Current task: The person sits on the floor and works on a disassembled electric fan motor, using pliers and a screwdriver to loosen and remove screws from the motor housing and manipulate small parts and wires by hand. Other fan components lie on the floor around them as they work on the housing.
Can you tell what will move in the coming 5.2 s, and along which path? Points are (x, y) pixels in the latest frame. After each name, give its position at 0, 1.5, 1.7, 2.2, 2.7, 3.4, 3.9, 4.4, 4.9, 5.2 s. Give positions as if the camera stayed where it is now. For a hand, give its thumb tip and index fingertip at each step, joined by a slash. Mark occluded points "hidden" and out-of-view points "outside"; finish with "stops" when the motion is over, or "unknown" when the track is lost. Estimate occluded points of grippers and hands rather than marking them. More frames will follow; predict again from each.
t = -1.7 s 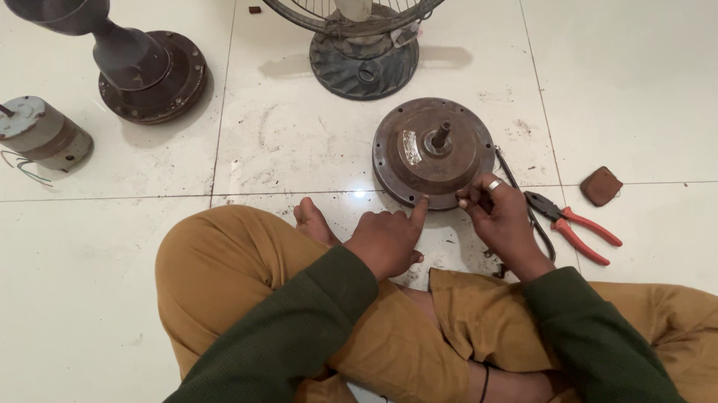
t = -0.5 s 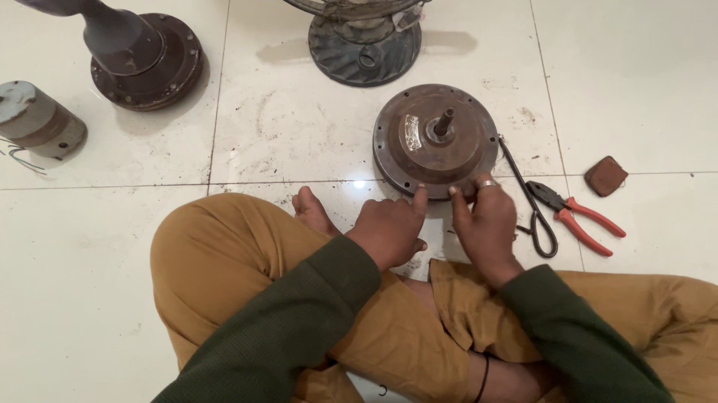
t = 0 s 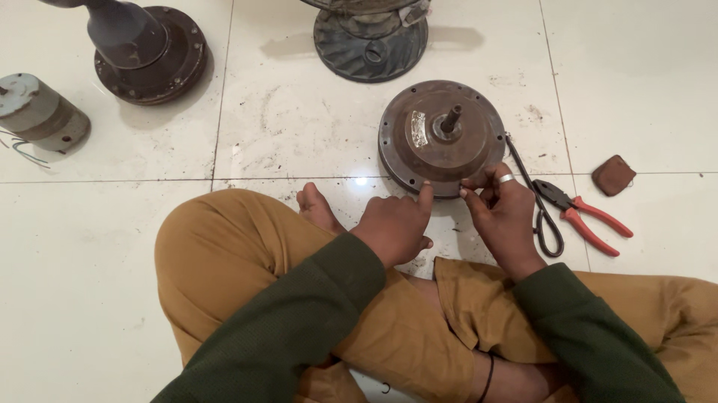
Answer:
small metal screw: (462, 187) (462, 190) (462, 189) (464, 188) (465, 188) (495, 163) stops
small metal screw: hidden hidden hidden hidden hidden hidden (531, 226) (494, 181) (490, 187) (453, 211)
left hand: (429, 248)/(424, 186) (427, 247)/(424, 184) (429, 247)/(426, 185) (425, 249)/(427, 187) (426, 247)/(424, 185) (413, 187)/(397, 135) (425, 212)/(409, 166) (406, 208)/(394, 149) (404, 184)/(392, 151) (406, 167)/(387, 117)
right hand: (464, 190)/(477, 184) (461, 191)/(480, 178) (465, 191)/(475, 175) (449, 184)/(475, 171) (464, 190)/(475, 175) (576, 168)/(572, 174) (538, 229)/(540, 221) (500, 185)/(495, 173) (494, 183)/(496, 176) (462, 205)/(462, 202)

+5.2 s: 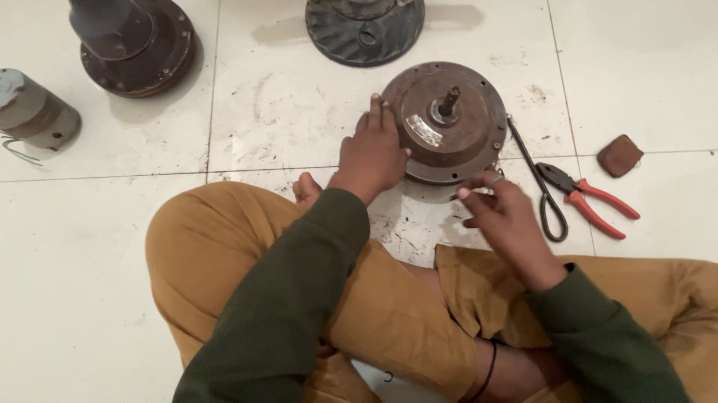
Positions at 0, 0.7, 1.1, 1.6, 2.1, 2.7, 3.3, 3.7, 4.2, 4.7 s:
small metal screw: (454, 197) hidden hidden hidden (451, 176) (471, 181) (471, 177) (466, 175) (471, 178) hidden
left hand: (406, 154)/(385, 103) (425, 176)/(385, 128) (431, 171)/(387, 136) (404, 104)/(371, 95) (402, 145)/(393, 155) (419, 154)/(406, 162) (421, 155)/(399, 164) (424, 155)/(402, 162) (425, 158)/(401, 165) (412, 141)/(395, 144)
right hand: (463, 191)/(463, 188) (469, 176)/(479, 179) (476, 159)/(486, 165) (476, 171)/(485, 175) (456, 179)/(455, 172) (475, 182)/(475, 175) (473, 172)/(481, 170) (466, 170)/(483, 169) (472, 177)/(473, 167) (468, 196)/(475, 164)

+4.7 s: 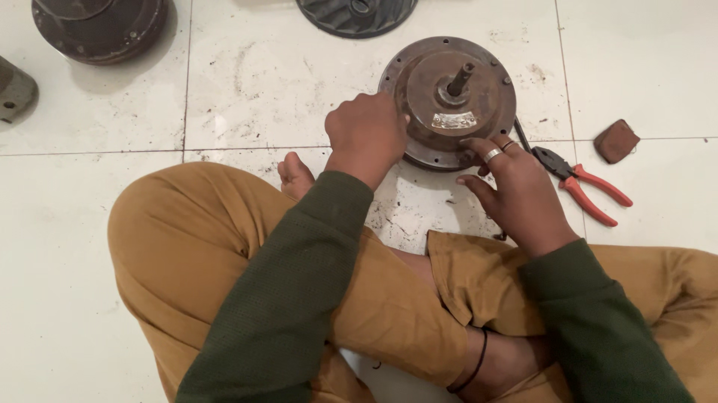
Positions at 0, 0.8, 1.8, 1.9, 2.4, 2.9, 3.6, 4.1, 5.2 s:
left hand: (404, 122)/(386, 125) (404, 130)/(387, 128) (395, 132)/(391, 124) (396, 132)/(390, 124) (388, 135)/(387, 124) (392, 132)/(387, 123) stops
right hand: (460, 180)/(468, 147) (459, 162)/(469, 155) (478, 163)/(473, 133) (471, 164)/(473, 145) (480, 163)/(467, 144) (465, 165)/(470, 143) (456, 164)/(470, 158) (455, 167)/(469, 151) (450, 167)/(475, 156)

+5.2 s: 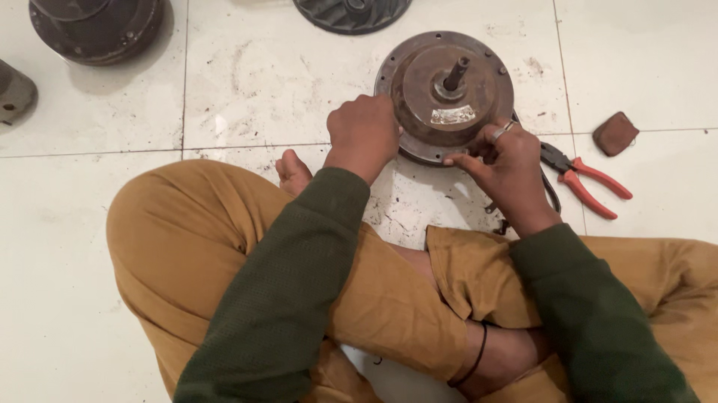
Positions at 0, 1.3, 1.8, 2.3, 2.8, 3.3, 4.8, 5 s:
right hand: (449, 163)/(474, 152) (450, 162)/(461, 151) (457, 166)/(468, 144) (459, 162)/(466, 112) (453, 159)/(486, 83) (455, 163)/(477, 98) (453, 162)/(469, 127) (463, 161)/(458, 130)

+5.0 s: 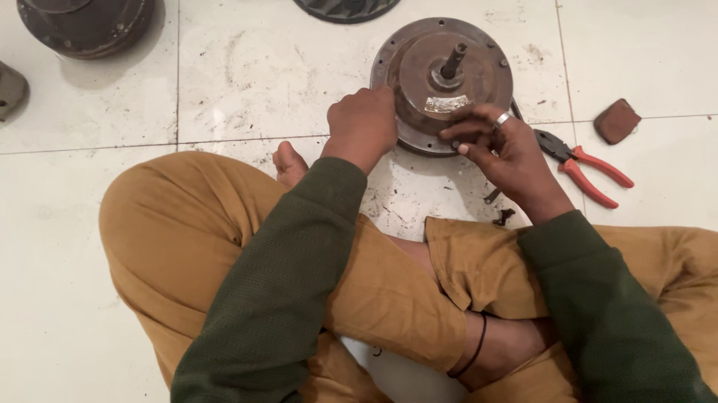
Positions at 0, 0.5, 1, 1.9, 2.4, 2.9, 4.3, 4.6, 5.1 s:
right hand: (462, 152)/(458, 120) (449, 159)/(461, 130) (456, 146)/(465, 124) (456, 143)/(468, 118) (459, 153)/(456, 117) (450, 158)/(457, 125) (460, 140)/(478, 106) (455, 152)/(478, 112) (504, 113)/(516, 114)

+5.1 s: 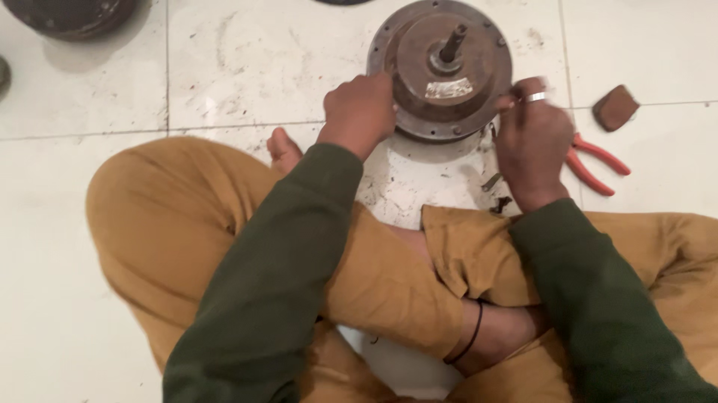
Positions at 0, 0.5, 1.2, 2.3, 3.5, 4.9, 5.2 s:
small metal screw: hidden hidden hidden (504, 175) (439, 135) (422, 134) (423, 135)
right hand: (502, 100)/(514, 102) (469, 140)/(465, 124) (457, 136)/(487, 112) (516, 204)/(509, 193) (447, 135)/(449, 125) (431, 141)/(429, 131) (423, 138)/(435, 128)

